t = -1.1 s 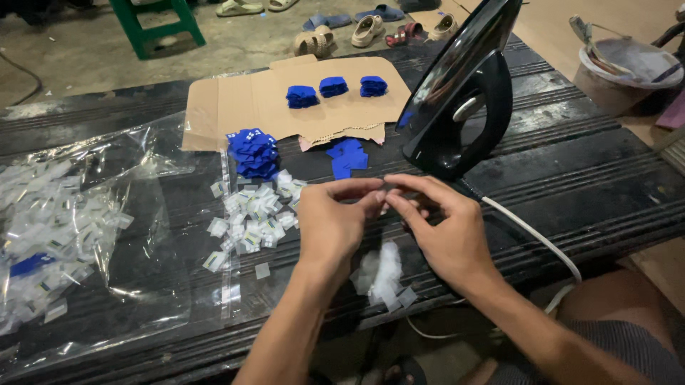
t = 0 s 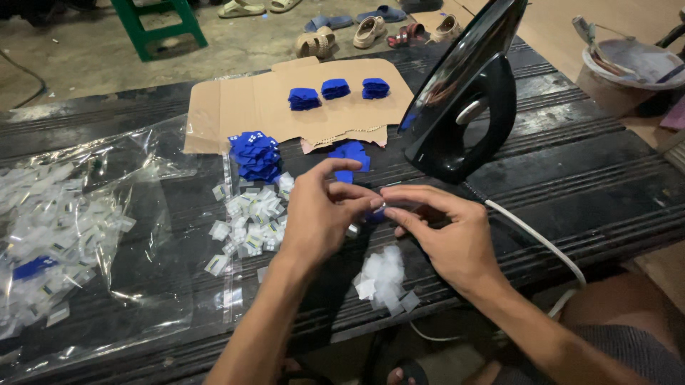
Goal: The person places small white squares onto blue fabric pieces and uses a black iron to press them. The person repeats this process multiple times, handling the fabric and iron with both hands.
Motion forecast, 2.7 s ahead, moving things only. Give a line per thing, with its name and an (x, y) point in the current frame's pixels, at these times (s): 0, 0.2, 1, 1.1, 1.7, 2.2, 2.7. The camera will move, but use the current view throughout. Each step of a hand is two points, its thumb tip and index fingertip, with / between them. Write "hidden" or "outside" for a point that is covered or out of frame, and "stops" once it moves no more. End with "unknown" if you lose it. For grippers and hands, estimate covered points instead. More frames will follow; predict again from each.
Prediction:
left hand: (376, 205)/(366, 170) (373, 196)/(364, 167) (368, 221)/(373, 219) stops
right hand: (387, 209)/(380, 195) (388, 211)/(386, 193) (381, 205)/(376, 196) (381, 206)/(375, 197) (385, 199)/(380, 186) (378, 203)/(374, 192) (393, 196)/(390, 185)

